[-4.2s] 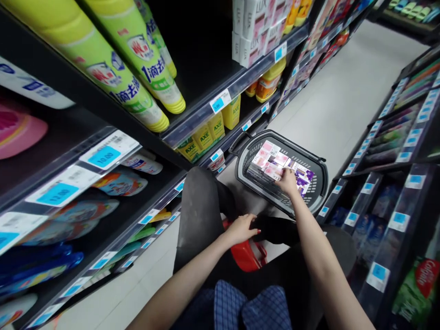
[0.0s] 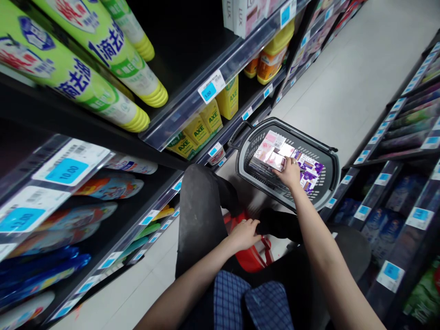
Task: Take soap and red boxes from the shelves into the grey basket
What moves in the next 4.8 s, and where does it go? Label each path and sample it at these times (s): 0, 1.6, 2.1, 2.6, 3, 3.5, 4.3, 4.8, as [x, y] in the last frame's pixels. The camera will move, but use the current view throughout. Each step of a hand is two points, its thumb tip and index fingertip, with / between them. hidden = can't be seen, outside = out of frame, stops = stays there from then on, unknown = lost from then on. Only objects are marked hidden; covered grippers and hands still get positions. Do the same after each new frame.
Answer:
purple Lux soap box: hidden outside [212, 38] stops
purple Lux soap box: hidden outside outside outside [294, 157] [286, 232] [273, 232] [303, 208]
purple Lux soap box: hidden outside outside outside [301, 182] [276, 243] [261, 244] [259, 242]
left hand: [262, 237]/[259, 223] outside outside outside [272, 155]/[262, 140] [276, 221]/[275, 220] [272, 235]/[269, 222] [271, 236]/[276, 219]

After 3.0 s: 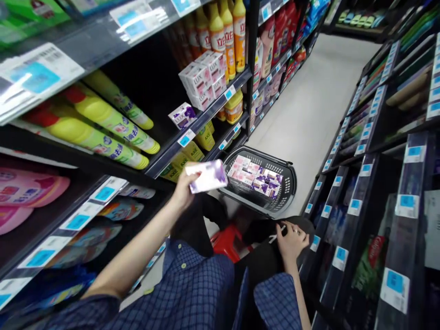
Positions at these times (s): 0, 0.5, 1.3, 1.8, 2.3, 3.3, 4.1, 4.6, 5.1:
purple Lux soap box: [207, 172] [237, 223] [232, 227] [248, 205] [251, 189] [254, 168] stops
purple Lux soap box: [209, 182] [231, 231] [225, 237] [222, 234] [228, 228] [230, 226] [231, 227] [231, 207] [233, 216]
left hand: [197, 173]/[199, 166] [231, 216]/[235, 218] [231, 228]/[233, 221] [228, 227]/[236, 217] [232, 226]/[239, 214] [234, 225]/[241, 213] [235, 226]/[241, 214] [231, 214]/[233, 199] [231, 228]/[233, 205]
right hand: [278, 226]/[281, 223] [234, 238]/[242, 219] [234, 234]/[238, 224] [248, 207]/[250, 200] unknown

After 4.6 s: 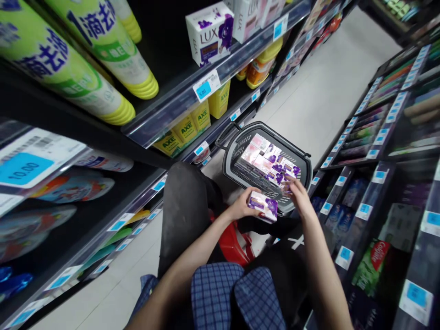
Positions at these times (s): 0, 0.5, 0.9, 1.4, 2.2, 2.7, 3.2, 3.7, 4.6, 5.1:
purple Lux soap box: [263, 205] [263, 214] [262, 219] [254, 217] [289, 187] [286, 164] stops
left hand: [263, 215]/[260, 193] [259, 231]/[261, 201] [254, 236]/[257, 206] [251, 208]/[252, 217] [249, 216]/[245, 201] [241, 218]/[240, 207] stops
right hand: [287, 181]/[284, 177] [278, 229]/[277, 207] [271, 227]/[272, 212] [269, 214]/[265, 226] [284, 201]/[292, 188] [289, 173]/[294, 162] [285, 170]/[291, 158] stops

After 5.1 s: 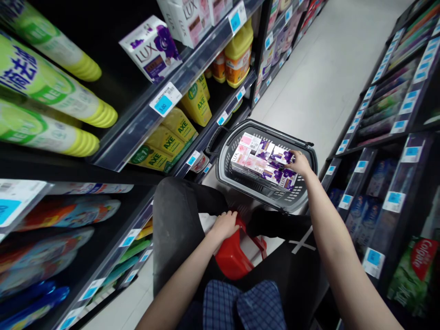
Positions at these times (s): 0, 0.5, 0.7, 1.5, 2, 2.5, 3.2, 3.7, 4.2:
purple Lux soap box: [151, 49] [151, 49] [151, 49] [229, 207] [246, 235] [243, 227] [243, 221] [278, 193] [276, 173]
left hand: [239, 226]/[236, 215] [236, 210]/[236, 203] [187, 148]/[182, 139] [219, 212]/[212, 201] [239, 247]/[240, 228] [239, 226]/[240, 228] [244, 242]/[231, 217] [242, 236]/[241, 226] [238, 231]/[239, 220]
right hand: [285, 166]/[289, 152] [293, 167]/[299, 156] [297, 208]/[297, 198] [279, 228]/[272, 216] [248, 250]/[248, 232] [250, 226]/[246, 229] [251, 237]/[251, 227] [276, 191]/[278, 193] [277, 174]/[276, 178]

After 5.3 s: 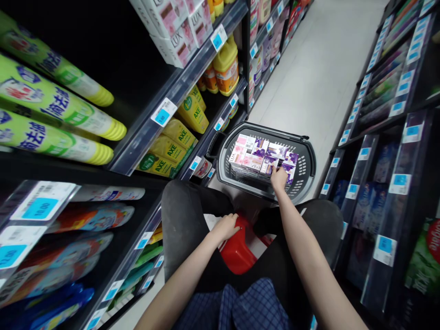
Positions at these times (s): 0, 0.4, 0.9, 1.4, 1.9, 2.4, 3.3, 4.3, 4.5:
pink Lux soap box: [167, 14] [167, 14] [159, 42] [149, 78] [242, 207] [242, 217] [242, 227] [284, 171] [282, 173]
pink Lux soap box: [148, 13] [148, 13] [141, 41] [132, 75] [242, 218] [242, 226] [238, 231] [242, 214] [242, 215]
left hand: [239, 227]/[238, 219] [233, 190]/[235, 184] unknown
right hand: [274, 166]/[275, 170] [278, 166]/[279, 170] [282, 166]/[280, 169] [282, 164]/[279, 165] [244, 236]/[249, 205] [242, 227]/[248, 215] [237, 248]/[247, 226] [286, 183]/[290, 166] [286, 183]/[288, 166]

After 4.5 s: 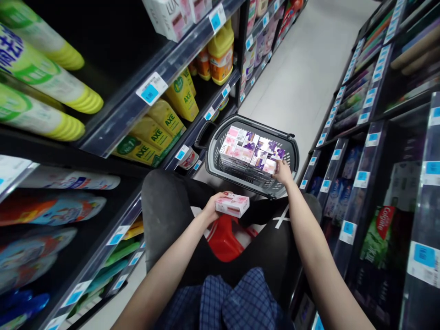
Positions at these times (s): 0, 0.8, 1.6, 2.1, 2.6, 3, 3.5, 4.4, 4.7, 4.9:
pink Lux soap box: [232, 204] [233, 205] [236, 210] [228, 213] [229, 226] [241, 213] [289, 152] [280, 154] stops
left hand: [227, 196]/[230, 194] [228, 198]/[231, 195] [233, 195]/[233, 195] [225, 194]/[239, 204] [231, 207]/[242, 207] [236, 201]/[244, 206] [233, 200]/[233, 200] [234, 204]/[234, 202] stops
right hand: [273, 176]/[275, 160] [272, 176]/[275, 160] [230, 223]/[243, 199] [228, 233]/[212, 227] [232, 245]/[237, 205] [241, 228]/[248, 195] [285, 164]/[294, 144] [282, 156]/[283, 145] stops

